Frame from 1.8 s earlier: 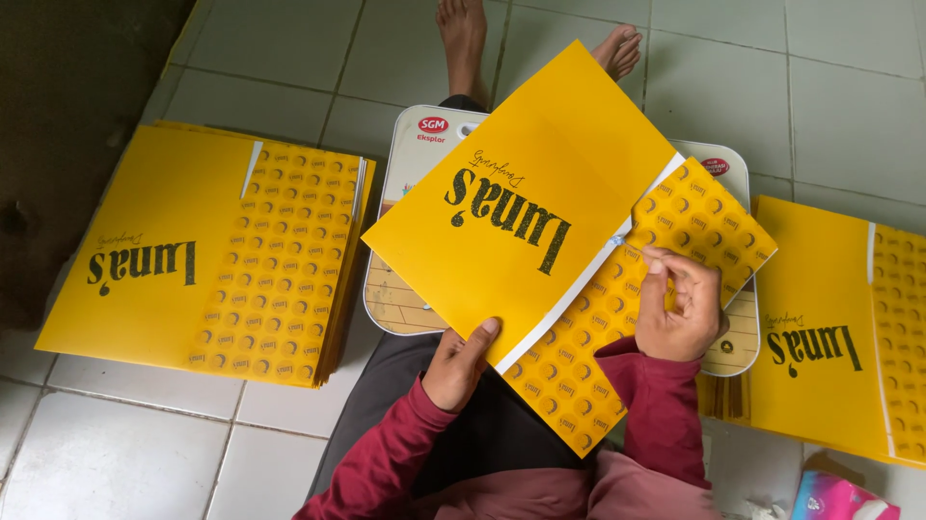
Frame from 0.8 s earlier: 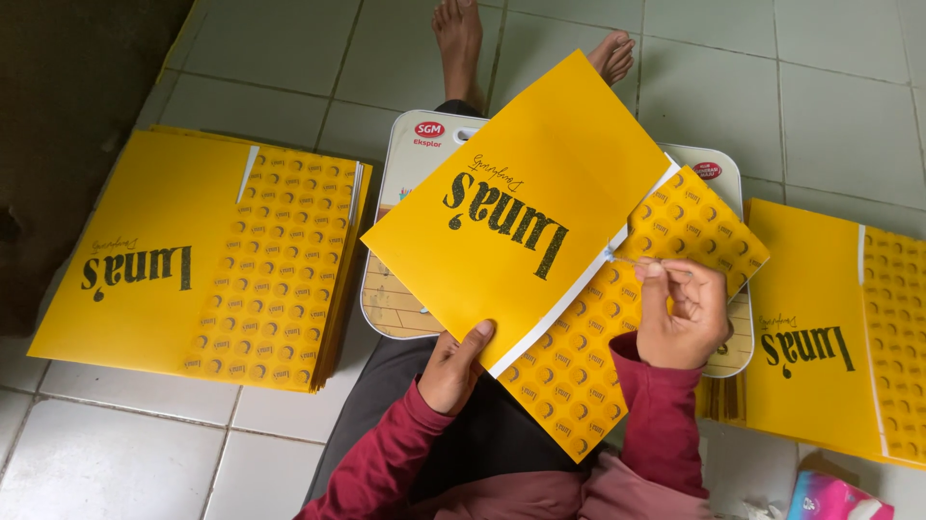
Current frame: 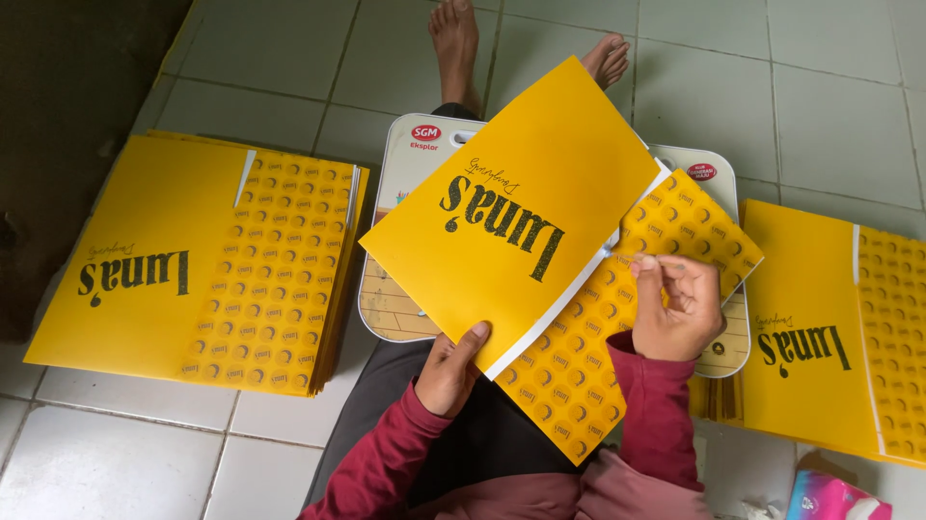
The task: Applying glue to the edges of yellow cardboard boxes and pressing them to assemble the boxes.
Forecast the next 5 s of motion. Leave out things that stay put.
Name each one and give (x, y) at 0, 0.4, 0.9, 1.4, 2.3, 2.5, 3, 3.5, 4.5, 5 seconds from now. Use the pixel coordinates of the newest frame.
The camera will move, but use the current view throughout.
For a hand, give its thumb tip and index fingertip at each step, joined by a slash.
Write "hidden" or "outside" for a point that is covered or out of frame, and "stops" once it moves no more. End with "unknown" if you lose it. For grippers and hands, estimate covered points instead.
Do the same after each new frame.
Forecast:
yellow Luna's cardboard box: (560, 260) (560, 261) (559, 262) (560, 262) (570, 249) (566, 270) (572, 261) (572, 258) (566, 251) (545, 241)
thin glue applicator stick: (627, 256) (640, 242) (621, 264) (638, 245) (555, 404) (732, 421) (662, 418) (663, 409) (612, 424) (541, 370)
left hand: (481, 314)/(503, 310) (481, 313)/(503, 311) (481, 312)/(503, 312) (481, 314)/(505, 312) (487, 320)/(502, 292) (469, 323)/(475, 287) (459, 317)/(466, 282) (458, 319)/(463, 287) (506, 320)/(498, 310) (512, 317)/(505, 305)
right hand: (650, 261)/(660, 257) (667, 244)/(678, 245) (642, 269)/(654, 268) (661, 248)/(669, 251) (574, 428)/(588, 419) (795, 457)/(805, 480) (663, 414)/(668, 417) (683, 415)/(690, 420) (650, 462)/(677, 472) (553, 402)/(565, 416)

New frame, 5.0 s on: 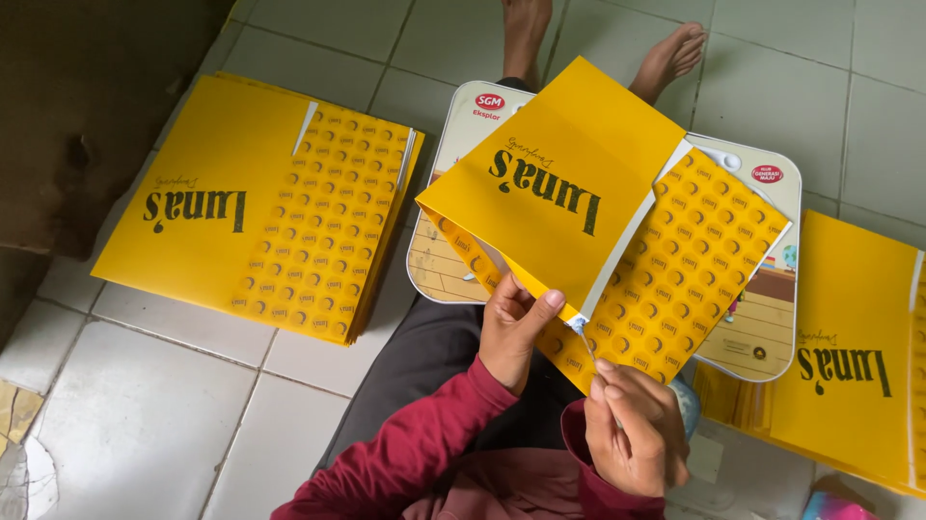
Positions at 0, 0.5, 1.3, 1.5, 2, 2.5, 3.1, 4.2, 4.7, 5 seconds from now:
yellow Luna's cardboard box: (603, 224) (602, 223) (599, 226) (601, 227) (601, 228) (602, 230) (613, 231) (581, 213) (590, 207) (582, 207)
thin glue applicator stick: (589, 347) (595, 348) (593, 364) (598, 350) (598, 350) (591, 360) (723, 511) (691, 453) stops
left hand: (559, 295)/(552, 282) (561, 297)/(553, 286) (559, 298)/(554, 277) (559, 298)/(553, 284) (559, 297)/(553, 283) (557, 297)/(551, 283) (517, 300)/(515, 264) (523, 312)/(517, 283) (527, 304)/(522, 279) (526, 307)/(532, 285)
right hand: (597, 379)/(610, 392) (604, 377)/(618, 390) (610, 394)/(633, 403) (616, 370)/(638, 380) (623, 366)/(643, 374) (615, 375)/(631, 378) (750, 501)/(765, 509) (612, 379)/(603, 370) (630, 378)/(640, 353) (620, 364)/(654, 336)

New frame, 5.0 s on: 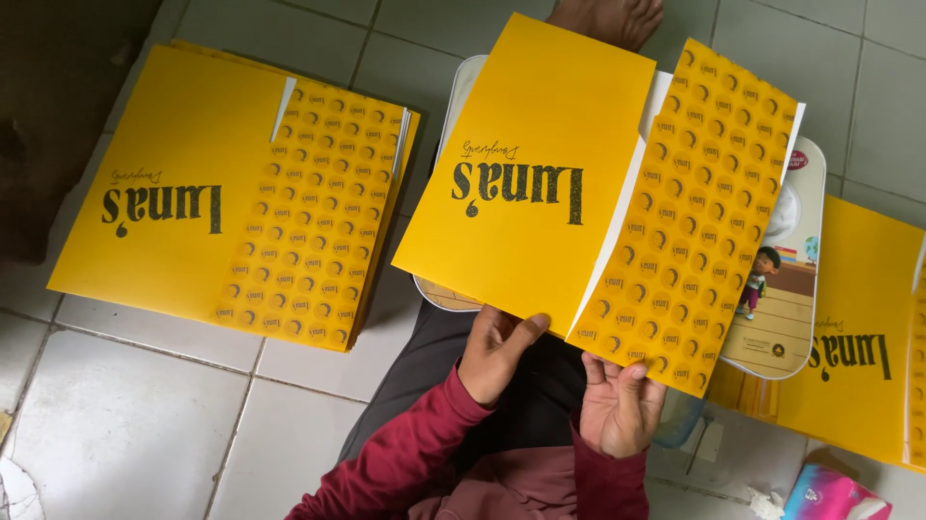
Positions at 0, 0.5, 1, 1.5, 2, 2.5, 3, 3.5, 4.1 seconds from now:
yellow Luna's cardboard box: (600, 202) (588, 199) (581, 197) (578, 197) (581, 195) (571, 190) (566, 190) (565, 193) (576, 202)
left hand: (544, 317)/(549, 292) (549, 316)/(550, 285) (544, 317)/(548, 297) (547, 315)/(550, 295) (543, 313)/(547, 294) (545, 315)/(548, 296) (544, 312)/(543, 285) (545, 314)/(546, 290) (540, 374)/(554, 341)
right hand: (638, 368)/(670, 335) (631, 355)/(647, 323) (632, 351)/(636, 321) (632, 350)/(636, 323) (584, 344)/(577, 337) (592, 342)/(576, 340) (569, 323)/(575, 319) (582, 311)/(572, 316) (590, 314)/(581, 322)

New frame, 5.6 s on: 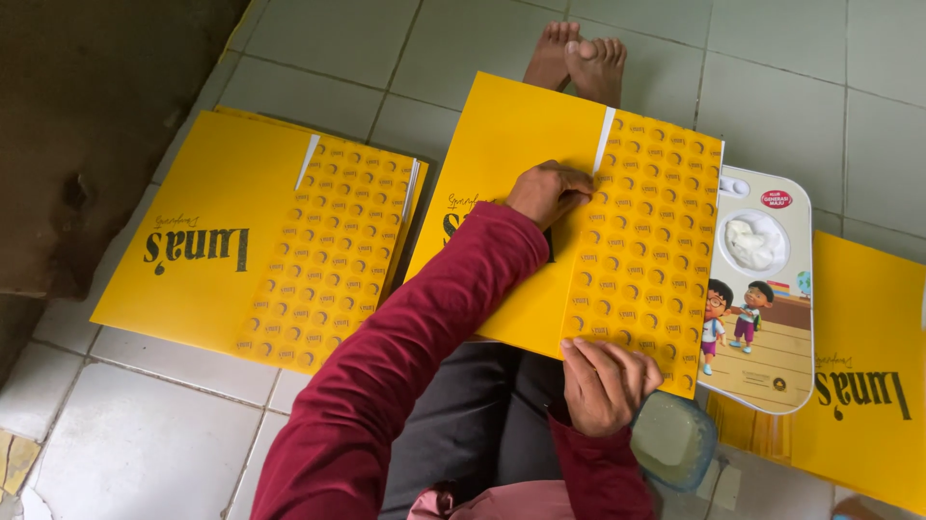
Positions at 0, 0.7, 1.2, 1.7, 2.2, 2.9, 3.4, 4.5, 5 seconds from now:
left hand: (588, 200)/(595, 190) (596, 212)/(596, 195) (596, 208)/(597, 200) (595, 207)/(595, 198) (593, 209)/(597, 191) (597, 236)/(594, 205) (592, 291)/(592, 208) (586, 289)/(595, 219) (584, 285)/(594, 217)
right hand: (567, 337)/(563, 345) (568, 348)/(561, 342) (567, 350)/(560, 342) (565, 352)/(561, 343) (564, 354)/(561, 344) (563, 358)/(561, 345) (562, 360)/(562, 343) (563, 358)/(562, 346) (740, 262)/(755, 242)

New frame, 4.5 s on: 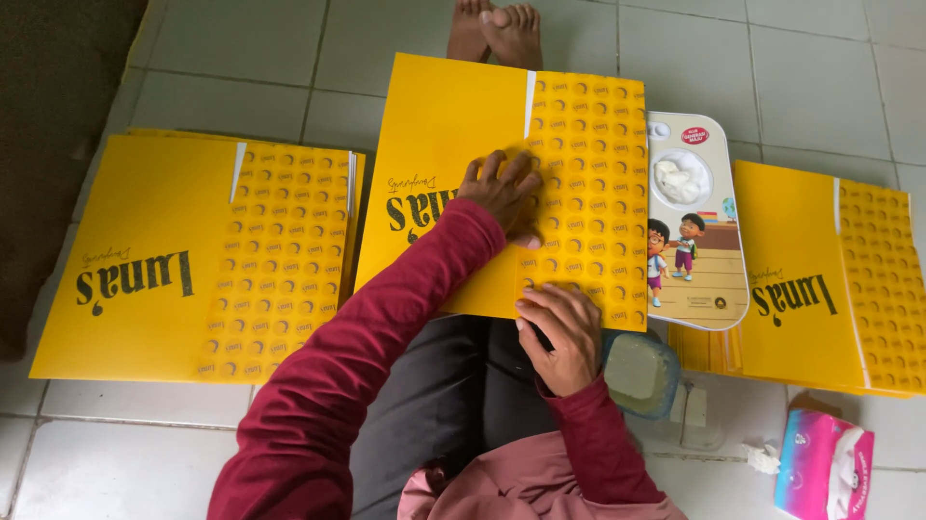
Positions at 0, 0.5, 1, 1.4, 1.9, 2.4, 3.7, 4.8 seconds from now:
small white tissue wad: (676, 179) (671, 176) (599, 217) (514, 284) (516, 278) (525, 198) (532, 140) (535, 243)
left hand: (535, 251)/(532, 182) (533, 248)/(531, 181) (535, 246)/(531, 183) (535, 245)/(530, 187) (531, 203)/(534, 177) (510, 188)/(523, 171) (496, 180)/(506, 134) (534, 204)/(526, 161)
right hand: (520, 318)/(517, 307) (668, 200)/(677, 179) (617, 226)/(614, 220) (526, 298)/(508, 284) (524, 294)/(511, 279) (537, 218)/(525, 208) (549, 185)/(533, 150) (538, 276)/(536, 243)

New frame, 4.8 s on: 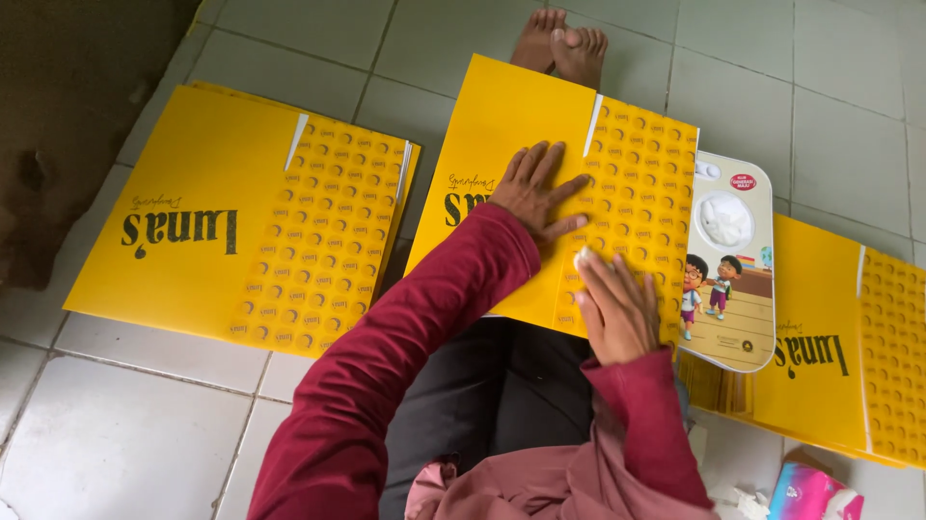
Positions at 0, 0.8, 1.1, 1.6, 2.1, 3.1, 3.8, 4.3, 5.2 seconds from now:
small white tissue wad: (583, 260) (587, 294) (562, 301) (568, 260) (572, 221) (585, 175) (569, 232) (574, 213) (575, 195)
left hand: (587, 222)/(583, 180) (583, 230)/(582, 179) (584, 230)/(583, 179) (576, 212)/(582, 178) (569, 208)/(580, 179) (565, 203)/(577, 171) (567, 205)/(576, 172) (565, 205)/(568, 165) (564, 204)/(566, 165)
right hand: (582, 293)/(583, 260) (569, 337)/(585, 299) (560, 335)/(558, 306) (569, 285)/(564, 264) (571, 245)/(567, 228) (578, 196)/(578, 183) (575, 255)/(565, 237) (583, 245)/(575, 220) (585, 228)/(572, 200)

